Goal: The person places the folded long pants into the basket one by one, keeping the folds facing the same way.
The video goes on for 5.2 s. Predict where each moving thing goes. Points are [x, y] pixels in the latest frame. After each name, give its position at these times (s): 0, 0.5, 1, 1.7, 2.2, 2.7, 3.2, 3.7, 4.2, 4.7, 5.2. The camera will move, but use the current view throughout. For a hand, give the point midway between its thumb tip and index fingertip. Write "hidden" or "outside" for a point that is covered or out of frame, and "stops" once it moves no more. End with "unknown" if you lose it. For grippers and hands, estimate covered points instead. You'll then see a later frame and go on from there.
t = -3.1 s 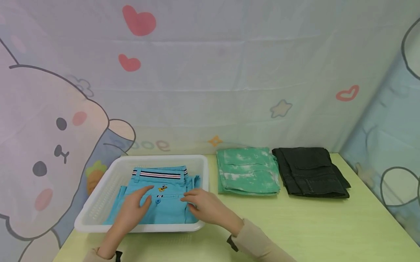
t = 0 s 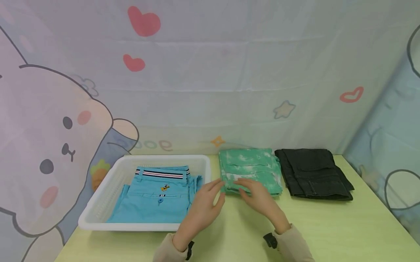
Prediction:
left hand: [223, 184] [227, 180] [229, 178] [234, 176] [233, 175] [233, 174] [230, 175] [231, 178] [233, 183] stops
right hand: [233, 183] [237, 180] [241, 179] [250, 176] [254, 175] [259, 174] [262, 174] [265, 177] [265, 179] stops

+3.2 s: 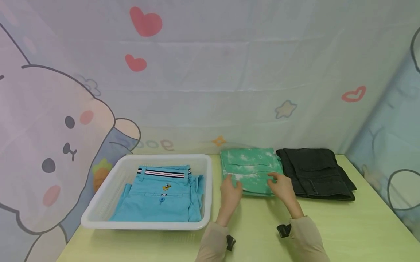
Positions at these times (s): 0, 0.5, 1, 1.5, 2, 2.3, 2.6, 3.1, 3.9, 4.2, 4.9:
green and white tie-dye folded pants: [252, 172] [252, 172] [252, 172] [252, 172] [252, 172] [252, 172] [252, 172] [252, 173] [252, 173] [251, 174] [249, 181]
left hand: [232, 174] [232, 178] [235, 183] [235, 185] [234, 184] [233, 185] [234, 184] [235, 183] [233, 185] [234, 187] [243, 210]
right hand: [263, 174] [266, 176] [266, 179] [266, 181] [266, 181] [266, 182] [265, 182] [265, 183] [266, 184] [266, 185] [272, 188]

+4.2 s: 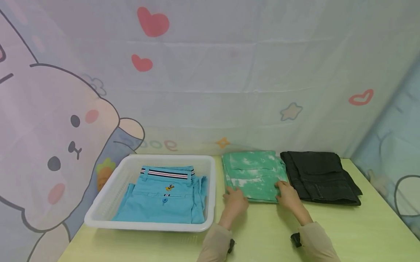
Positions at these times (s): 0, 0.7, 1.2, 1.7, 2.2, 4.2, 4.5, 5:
green and white tie-dye folded pants: [255, 176] [253, 183] [253, 184] [253, 184] [254, 185] [256, 188] [258, 189] [261, 193]
left hand: [237, 189] [246, 212] [249, 213] [244, 197] [240, 195] unknown
right hand: [270, 188] [276, 191] [277, 191] [278, 191] [273, 194] [272, 190] [276, 190] [282, 190]

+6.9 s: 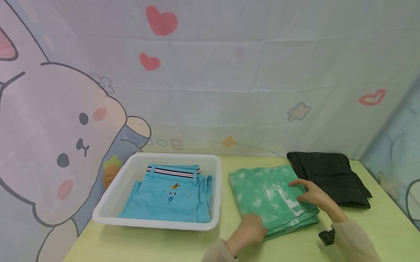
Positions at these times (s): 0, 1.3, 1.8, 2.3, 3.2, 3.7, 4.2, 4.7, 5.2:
left hand: [257, 225] [272, 236] [262, 200] [251, 186] [241, 184] [239, 186] [237, 187] [239, 196] [243, 206]
right hand: [286, 188] [281, 182] [291, 180] [295, 193] [296, 208] [291, 205] [286, 201] [291, 197] [292, 193]

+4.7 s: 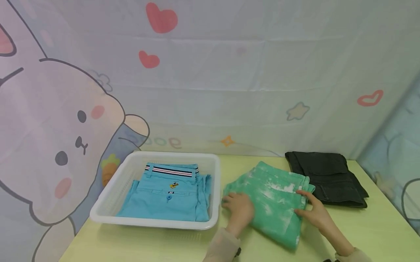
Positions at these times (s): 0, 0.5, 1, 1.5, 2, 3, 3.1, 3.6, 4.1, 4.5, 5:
left hand: [238, 195] [241, 205] [245, 209] [244, 209] [244, 191] [239, 188] [240, 189] [240, 190] [240, 195] [239, 197] [241, 200]
right hand: [289, 196] [290, 192] [289, 192] [288, 192] [295, 190] [298, 199] [298, 199] [297, 200] [297, 201] [296, 201] [296, 204]

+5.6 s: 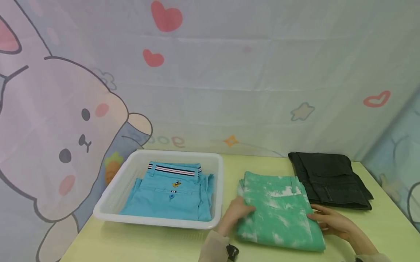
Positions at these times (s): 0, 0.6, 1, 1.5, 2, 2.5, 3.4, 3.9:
green and white tie-dye folded pants: [279, 210] [279, 211] [279, 211] [283, 209] [287, 208] [289, 208] [286, 201] [284, 198]
left hand: [245, 201] [245, 202] [245, 202] [249, 194] [249, 191] [250, 189] [247, 184] [246, 182]
right hand: [302, 205] [302, 204] [301, 204] [304, 202] [308, 202] [310, 203] [311, 198] [310, 196]

